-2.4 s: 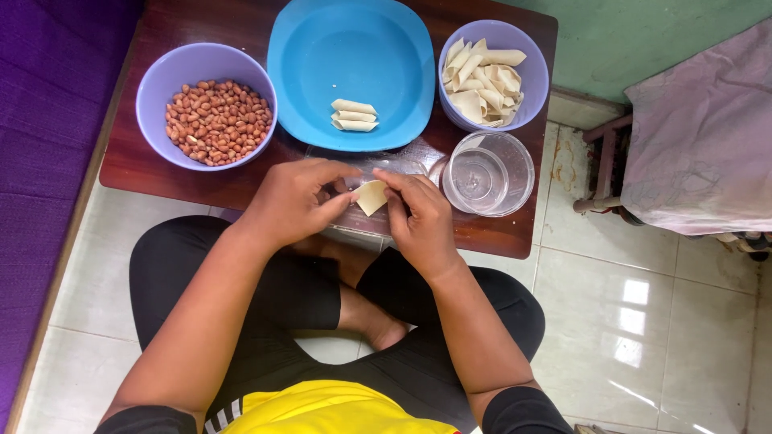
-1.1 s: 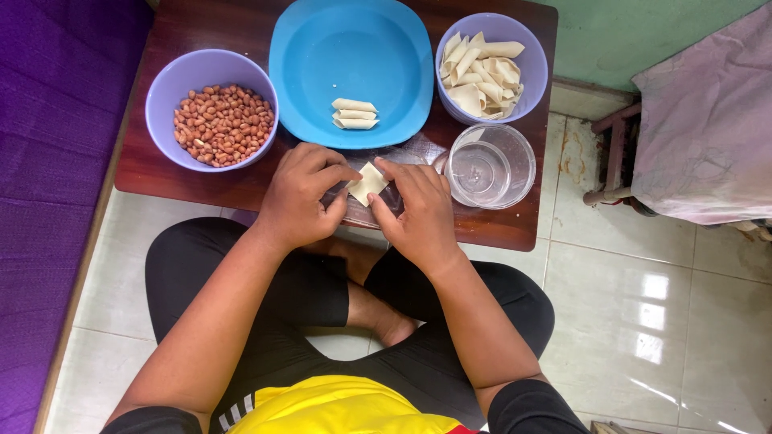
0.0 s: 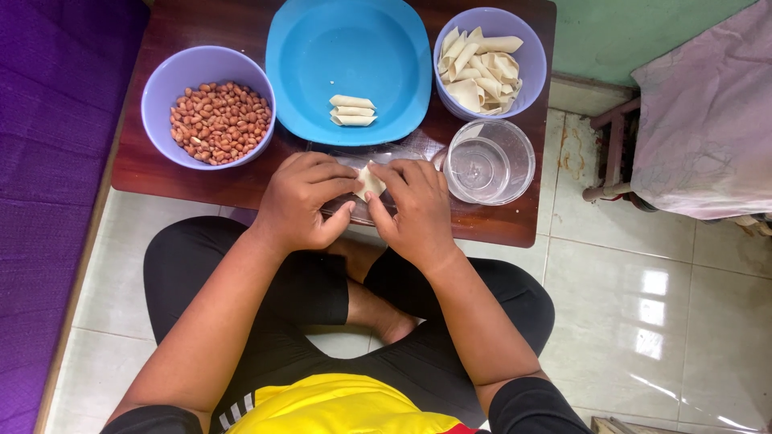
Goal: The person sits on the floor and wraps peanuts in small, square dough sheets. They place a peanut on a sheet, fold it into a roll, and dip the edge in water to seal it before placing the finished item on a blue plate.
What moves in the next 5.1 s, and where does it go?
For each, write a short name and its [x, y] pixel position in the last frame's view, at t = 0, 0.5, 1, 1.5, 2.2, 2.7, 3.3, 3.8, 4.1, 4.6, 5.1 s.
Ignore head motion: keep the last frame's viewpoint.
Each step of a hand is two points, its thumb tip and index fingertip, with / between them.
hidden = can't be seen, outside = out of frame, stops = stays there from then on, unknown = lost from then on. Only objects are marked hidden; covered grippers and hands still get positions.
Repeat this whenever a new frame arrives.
square dough sheet: [369, 183] [369, 183] [370, 181] [370, 184] [350, 201] [260, 165] stops
left hand: [355, 203]/[359, 190] [356, 204]/[356, 193] [353, 202]/[355, 193] [352, 202]/[356, 192] [347, 201]/[349, 196] [180, 161]/[182, 151] [200, 133]/[207, 109] [199, 125]/[210, 122] [218, 136]/[219, 123] [213, 130]/[219, 119] [218, 126]/[217, 117]
right hand: [367, 193]/[369, 171] [377, 191]/[375, 179] [382, 207]/[372, 208] [390, 196]/[380, 191] [380, 193]/[372, 182] [316, 180]/[299, 163] [225, 124]/[215, 117] [238, 122]/[236, 127] [239, 132]/[235, 125] [243, 130]/[239, 124] [219, 116]/[217, 115]

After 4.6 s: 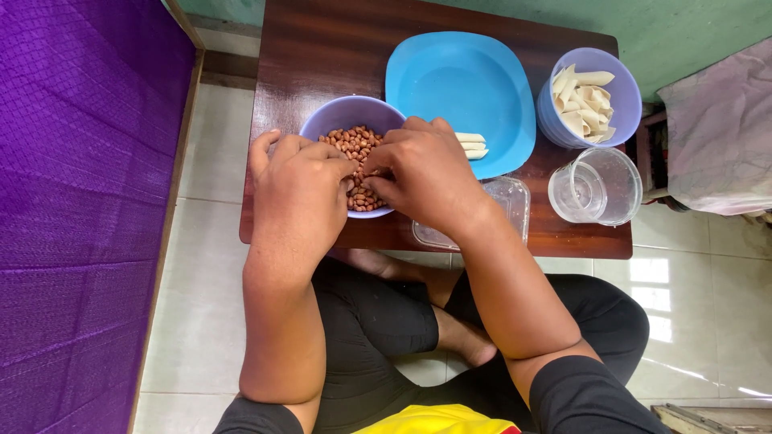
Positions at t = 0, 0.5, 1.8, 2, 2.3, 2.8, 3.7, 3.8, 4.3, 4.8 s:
square dough sheet: [557, 255] [557, 255] [557, 255] [557, 255] [557, 255] [557, 255] [534, 229] stops
reddish-brown peanut: hidden hidden hidden hidden hidden [535, 227] [493, 239] stops
left hand: [344, 184]/[353, 173] [365, 184]/[365, 175] [366, 186]/[360, 181] [373, 186]/[370, 179] [425, 199]/[425, 189] [510, 234]/[502, 234] [483, 246]/[494, 223] [483, 244]/[494, 223] [476, 240]/[481, 234] [483, 234]/[483, 232]
right hand: [377, 183]/[373, 177] [376, 177]/[377, 176] [375, 188]/[383, 183] [377, 185]/[383, 178] [423, 199]/[427, 189] [534, 233]/[538, 228] [495, 245]/[496, 238] stops

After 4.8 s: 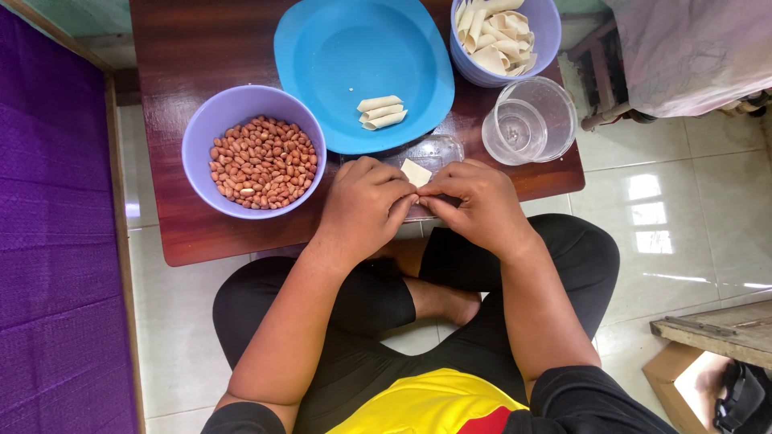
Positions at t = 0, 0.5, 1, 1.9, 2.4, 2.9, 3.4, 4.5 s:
left hand: [411, 195]/[410, 194] [403, 198]/[408, 194] [405, 206]/[408, 197] [405, 211]/[407, 198] [405, 205]/[408, 194] [406, 203]/[407, 194] [407, 193]/[405, 192] [408, 196]/[408, 191]

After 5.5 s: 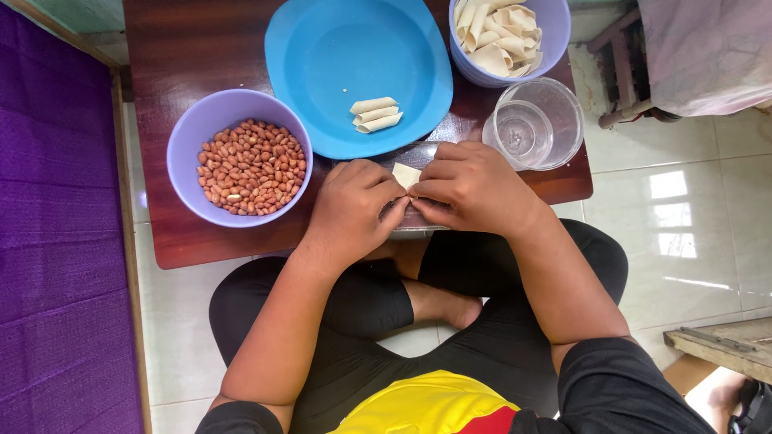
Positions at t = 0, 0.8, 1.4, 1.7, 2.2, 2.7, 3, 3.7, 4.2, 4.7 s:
left hand: [403, 192]/[399, 197] [405, 195]/[399, 199] [405, 194]/[399, 199] [406, 198]/[401, 200] [402, 197]/[404, 196] [405, 193]/[402, 197] [405, 192]/[401, 194] [410, 183]/[414, 188] [410, 181]/[413, 180] [409, 179]/[407, 171]

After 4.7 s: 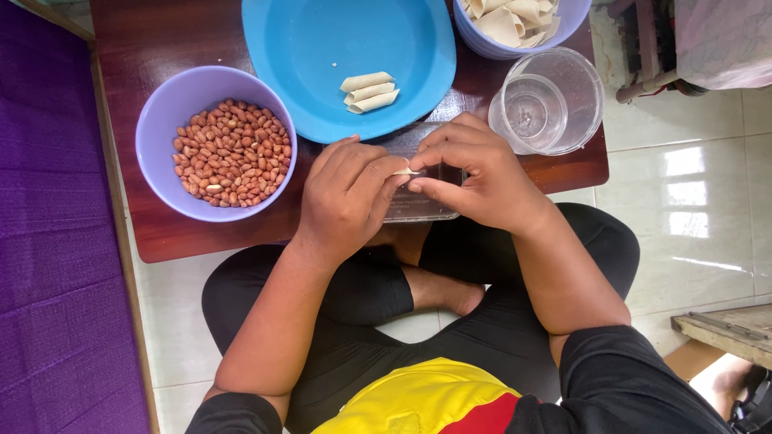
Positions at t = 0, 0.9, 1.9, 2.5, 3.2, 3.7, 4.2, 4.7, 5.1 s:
square dough sheet: [405, 172] [403, 174] [418, 175] [426, 177] [428, 175] [429, 178] [433, 190] [436, 194] [440, 200]
left hand: [406, 169]/[404, 159] [401, 175]/[402, 166] [404, 171]/[414, 180] [409, 172]/[416, 188] [414, 171]/[417, 180] [414, 173]/[418, 193] [420, 185]/[424, 199] [422, 185]/[419, 204] [425, 191]/[427, 195]
right hand: [409, 182]/[411, 171] [410, 177]/[420, 174] [410, 181]/[426, 174] [417, 181]/[433, 168] [413, 187]/[423, 164] [414, 187]/[425, 165] [416, 195]/[428, 180] [418, 197]/[430, 182] [422, 209]/[433, 193]

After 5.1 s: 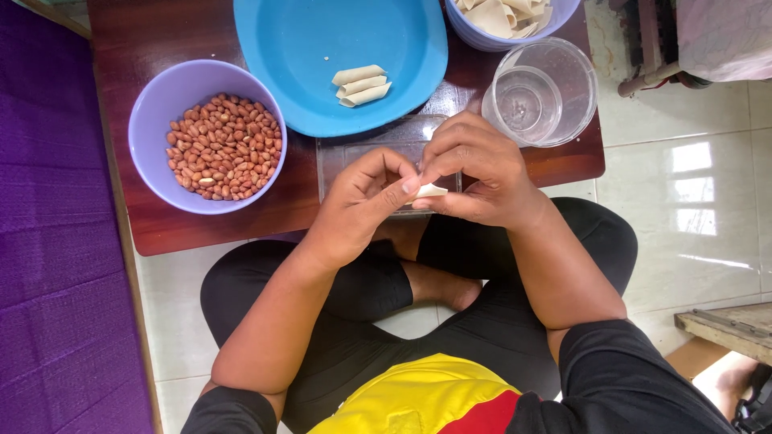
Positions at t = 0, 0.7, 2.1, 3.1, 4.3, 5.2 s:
square dough sheet: [429, 190] [430, 192] [416, 182] [426, 171] [446, 190] [426, 180]
left hand: [415, 181]/[417, 186] [424, 196]/[423, 203] [404, 180]/[421, 192] [423, 187]/[424, 183] [438, 206]/[444, 195] [425, 190]/[424, 175]
right hand: [410, 199]/[422, 183] [413, 216]/[432, 188] [416, 187]/[436, 173] [419, 190]/[426, 170] [434, 220]/[441, 185] [415, 191]/[430, 170]

